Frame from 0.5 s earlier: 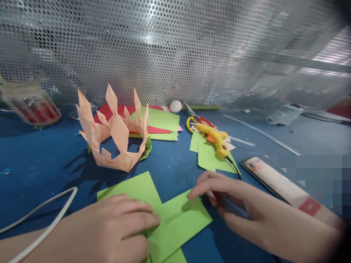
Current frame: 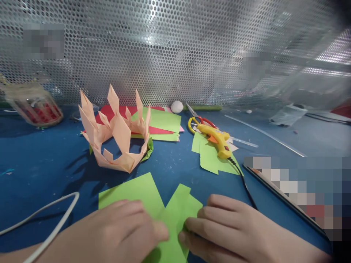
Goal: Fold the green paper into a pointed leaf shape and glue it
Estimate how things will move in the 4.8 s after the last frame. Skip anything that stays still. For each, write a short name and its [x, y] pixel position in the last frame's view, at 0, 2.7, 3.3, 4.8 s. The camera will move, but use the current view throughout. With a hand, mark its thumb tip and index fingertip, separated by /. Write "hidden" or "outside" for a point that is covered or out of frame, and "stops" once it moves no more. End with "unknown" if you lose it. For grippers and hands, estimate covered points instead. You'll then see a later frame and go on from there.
small folded green paper: [175, 223] [170, 234] [174, 240] [174, 235]
left hand: [147, 235]/[165, 235] outside/[176, 246] outside/[168, 239] outside

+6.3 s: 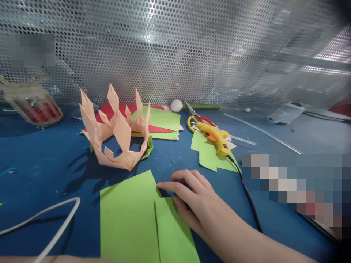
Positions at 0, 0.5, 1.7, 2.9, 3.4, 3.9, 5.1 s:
small folded green paper: [175, 232] [172, 228] [170, 224] [168, 216] [168, 223] [166, 223] [165, 225]
right hand: [178, 193]/[158, 188] [176, 217]/[171, 209] [189, 226]/[190, 229] [182, 221]/[164, 223] unknown

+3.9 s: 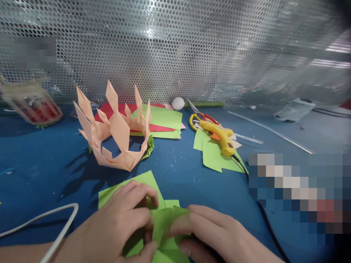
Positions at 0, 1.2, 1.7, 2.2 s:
small folded green paper: [167, 228] [167, 231] [170, 228] [171, 221]
left hand: [146, 233]/[149, 247] [150, 231]/[151, 223] [141, 230]/[161, 238] [146, 222]/[154, 237]

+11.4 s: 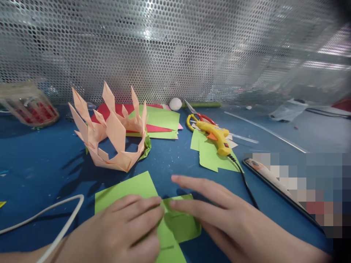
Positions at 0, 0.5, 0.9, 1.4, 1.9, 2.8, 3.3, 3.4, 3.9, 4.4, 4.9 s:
small folded green paper: [178, 221] [173, 224] [169, 226] [172, 233] [173, 234] [176, 233] [174, 230] [174, 230] [172, 230] stops
left hand: [155, 241]/[163, 237] [143, 210]/[166, 227] [157, 214]/[159, 229] [155, 231]/[158, 228] [155, 233]/[162, 233] [154, 239]/[167, 232] [152, 250]/[176, 245] [152, 258]/[179, 256] [149, 256]/[168, 232] [142, 260]/[176, 251] [141, 250]/[176, 245]
right hand: [203, 206]/[171, 205] [202, 221]/[172, 229] [187, 252]/[170, 256] outside/[160, 259] [186, 257]/[163, 246] outside outside outside [182, 236]/[177, 253] [180, 225]/[173, 242] [178, 225]/[168, 235]

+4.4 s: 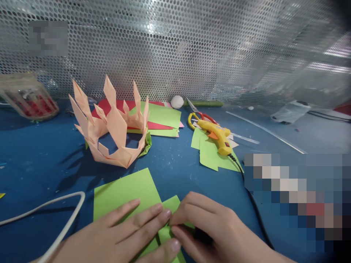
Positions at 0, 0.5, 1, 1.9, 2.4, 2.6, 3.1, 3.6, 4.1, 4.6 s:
small folded green paper: [169, 227] [169, 227] [168, 228] [169, 223] [171, 223] [171, 223] [170, 226] [174, 213] [173, 213] [174, 217]
left hand: [140, 255]/[174, 247] [140, 246]/[175, 241] [137, 258]/[169, 251] [141, 262]/[174, 248] outside/[172, 249] [141, 261]/[173, 248] outside/[177, 255] [150, 236]/[169, 230] [152, 243]/[175, 239] [154, 250]/[172, 242]
right hand: [179, 222]/[172, 238] [177, 222]/[167, 231] [172, 227]/[168, 231] [183, 217]/[178, 229] [185, 219]/[189, 218] [185, 221]/[192, 223] [182, 226]/[188, 218] [202, 191]/[192, 208] [187, 216]/[187, 214] [191, 223]/[197, 240]

